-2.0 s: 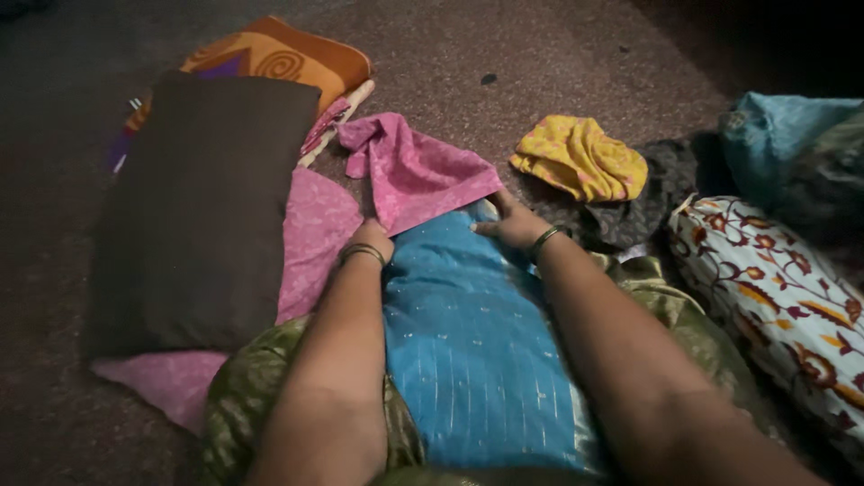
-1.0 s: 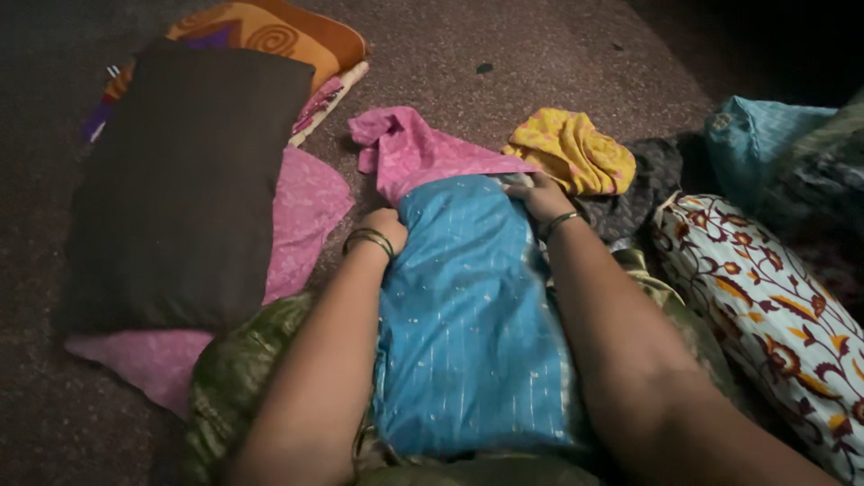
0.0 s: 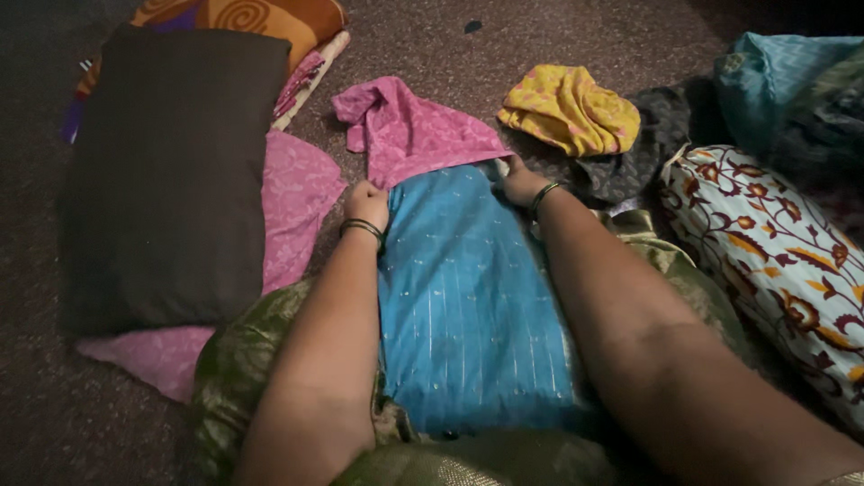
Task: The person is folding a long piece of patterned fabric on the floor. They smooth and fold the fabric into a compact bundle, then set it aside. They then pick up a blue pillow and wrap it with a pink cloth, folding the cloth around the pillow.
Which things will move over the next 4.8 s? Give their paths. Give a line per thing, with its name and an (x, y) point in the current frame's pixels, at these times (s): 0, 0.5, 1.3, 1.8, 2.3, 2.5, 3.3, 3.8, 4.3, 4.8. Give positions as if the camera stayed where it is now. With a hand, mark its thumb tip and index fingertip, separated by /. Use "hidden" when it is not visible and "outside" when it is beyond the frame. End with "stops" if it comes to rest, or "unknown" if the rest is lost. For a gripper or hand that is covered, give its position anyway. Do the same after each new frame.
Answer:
pink patterned pillowcase cloth: (416, 135) (417, 133) (402, 146) (375, 130) (359, 115) (363, 115) (412, 136) (396, 142) (390, 151) (398, 145)
left hand: (383, 193)/(379, 199) (386, 195)/(383, 189) (399, 208)/(394, 203) (402, 172)/(398, 162) (421, 126)/(422, 120) (433, 125)/(431, 121) (407, 183)/(405, 174) (381, 192)/(373, 189) (357, 223)/(347, 212) (385, 203)/(388, 211)
right hand: (492, 188)/(506, 154) (493, 189)/(503, 191) (501, 183)/(513, 189) (473, 190)/(469, 172) (452, 222)/(442, 156) (453, 225)/(442, 157) (455, 222)/(481, 197) (455, 209)/(479, 206) (461, 202)/(486, 204) (412, 230)/(428, 200)

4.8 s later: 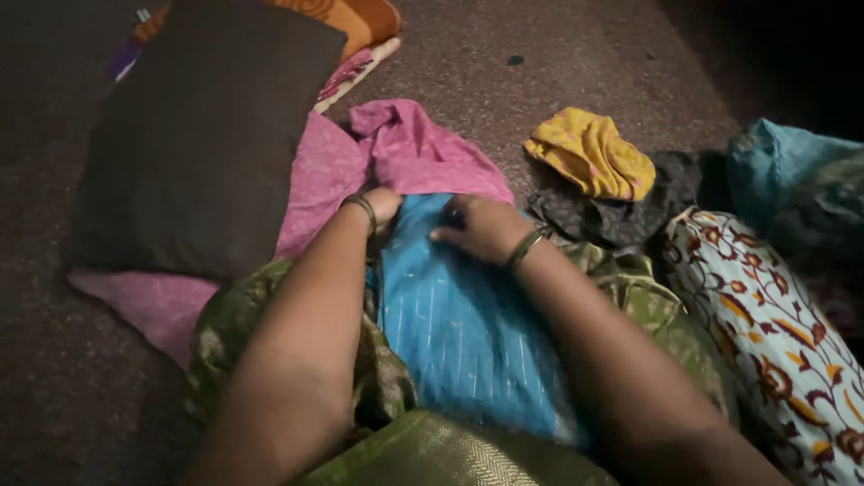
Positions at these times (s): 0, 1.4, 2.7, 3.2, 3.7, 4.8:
blue striped pillow: (466, 317) (473, 294) (480, 308) (481, 307) (484, 306) (491, 303)
pink patterned pillowcase cloth: (425, 155) (420, 136) (435, 154) (440, 157) (425, 154) (475, 95)
left hand: (401, 207)/(402, 216) (436, 205)/(431, 202) (451, 203)/(440, 198) (439, 211)/(434, 204) (436, 197)/(447, 187) (492, 125)/(496, 109)
right hand: (439, 236)/(456, 211) (476, 158)/(489, 179) (513, 210)/(524, 201) (528, 204)/(537, 200) (506, 189)/(498, 192) (488, 216)/(481, 191)

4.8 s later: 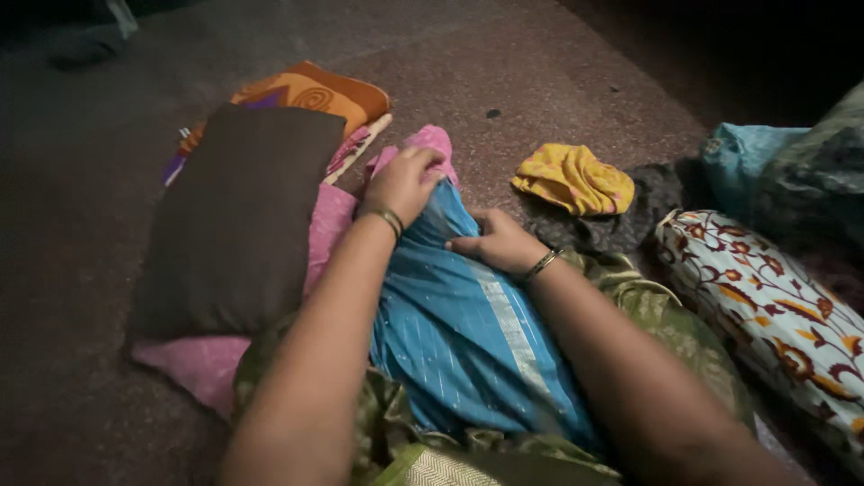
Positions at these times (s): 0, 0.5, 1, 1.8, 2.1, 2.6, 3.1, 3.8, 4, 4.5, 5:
blue striped pillow: (466, 324) (463, 322) (466, 331) (485, 353) (475, 339) (450, 320) (449, 320) (480, 292) (484, 290) (520, 285) (509, 291)
pink patterned pillowcase cloth: (421, 153) (420, 139) (449, 177) (424, 207) (425, 210) (412, 198) (405, 198) (426, 183) (437, 178) (466, 166) (428, 193)
left hand: (439, 173)/(441, 160) (452, 163)/(452, 161) (445, 214)/(443, 205) (434, 251)/(439, 240) (388, 257)/(381, 256) (414, 229)/(407, 234) (421, 227)/(407, 234) (450, 242)/(439, 221) (452, 249)/(448, 228) (456, 222)/(458, 224) (481, 202)/(473, 190)
right hand: (449, 248)/(443, 228) (452, 245)/(446, 229) (460, 242)/(470, 221) (486, 258)/(492, 261) (485, 252)/(503, 236) (401, 267)/(425, 263) (413, 247)/(421, 252) (493, 202)/(489, 208) (507, 199)/(494, 204) (563, 188)/(551, 192) (517, 236)/(507, 239)

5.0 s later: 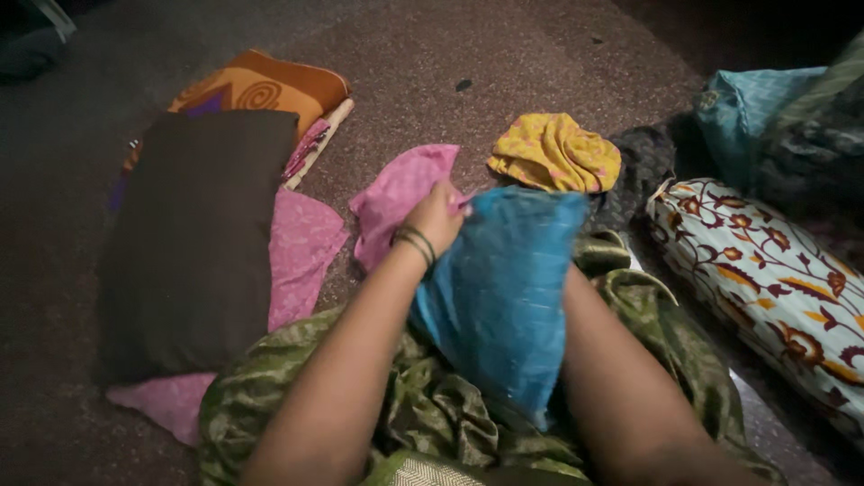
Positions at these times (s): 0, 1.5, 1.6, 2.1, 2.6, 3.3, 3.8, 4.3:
blue striped pillow: (502, 283) (499, 318) (499, 318) (511, 290) (512, 293) (517, 282) (517, 287) (485, 286)
pink patterned pillowcase cloth: (401, 196) (401, 220) (395, 221) (389, 218) (388, 224) (387, 228) (390, 219) (382, 202)
left hand: (459, 198)/(450, 185) (426, 275)/(407, 253) (424, 271)/(405, 253) (430, 257)/(416, 254) (424, 241)/(422, 248) (387, 279)/(380, 258) (390, 287)/(387, 287) (395, 264)/(389, 267)
right hand: (504, 228)/(494, 231) (520, 199)/(514, 191) (477, 236)/(473, 229) (418, 331)/(420, 290) (425, 333)/(419, 281) (418, 310)/(432, 287) (424, 277)/(438, 270) (435, 221)/(435, 224)

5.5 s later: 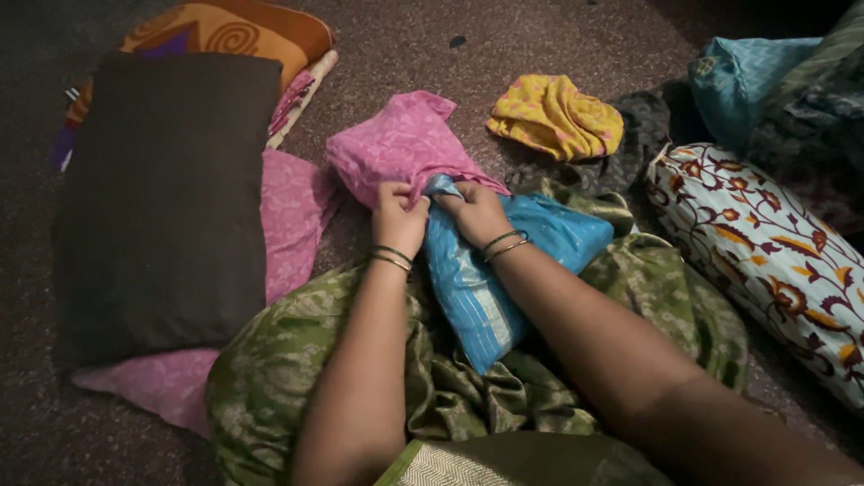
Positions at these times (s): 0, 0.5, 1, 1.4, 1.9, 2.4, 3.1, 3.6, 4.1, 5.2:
blue striped pillow: (497, 263) (496, 270) (513, 281) (505, 276) (508, 282) (507, 270) (455, 210) (409, 229) (447, 221) (470, 224)
pink patterned pillowcase cloth: (402, 151) (406, 153) (409, 189) (406, 187) (420, 186) (398, 179) (359, 157) (356, 125) (362, 155) (434, 141)
left hand: (426, 197)/(407, 187) (435, 195)/(419, 182) (480, 258)/(478, 242) (474, 253)/(462, 237) (489, 235)/(484, 221) (492, 185)/(474, 185) (399, 112)/(391, 129) (391, 145)/(387, 130) (462, 140)/(452, 134) (400, 213)/(395, 208)
right hand: (441, 199)/(439, 200) (437, 211)/(444, 213) (490, 215)/(499, 204) (509, 202)/(518, 194) (523, 214)/(544, 210) (532, 222)/(526, 207) (447, 208)/(499, 158) (416, 273)/(432, 209) (439, 233)/(455, 176) (449, 251)/(436, 208)

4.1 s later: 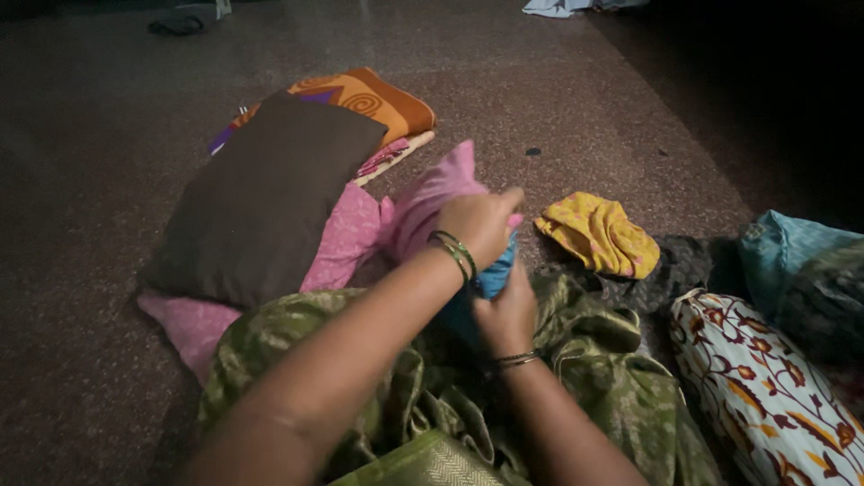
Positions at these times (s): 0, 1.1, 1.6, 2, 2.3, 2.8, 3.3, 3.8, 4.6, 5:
blue striped pillow: (483, 277) (502, 291) (569, 276) (570, 297) (556, 292) (558, 280) (576, 253) (488, 283) (468, 317) (471, 293)
pink patterned pillowcase cloth: (435, 203) (495, 213) (512, 215) (521, 225) (522, 218) (536, 205) (523, 203) (474, 215) (440, 232) (445, 229)
left hand: (515, 216)/(509, 209) (447, 262)/(445, 257) (494, 291)/(489, 289) (494, 323)/(484, 311) (506, 290)/(503, 269) (502, 285)/(499, 273) (516, 297)/(514, 286) (453, 249)/(449, 239) (457, 260)/(445, 255) (461, 268)/(452, 252)
right hand: (473, 284)/(502, 243) (477, 307)/(478, 266) (548, 284)/(539, 253) (596, 288)/(621, 282) (580, 283)/(592, 288) (540, 279)/(582, 283) (565, 262)/(582, 248) (506, 308)/(489, 278) (474, 326)/(464, 286) (483, 299)/(486, 270)

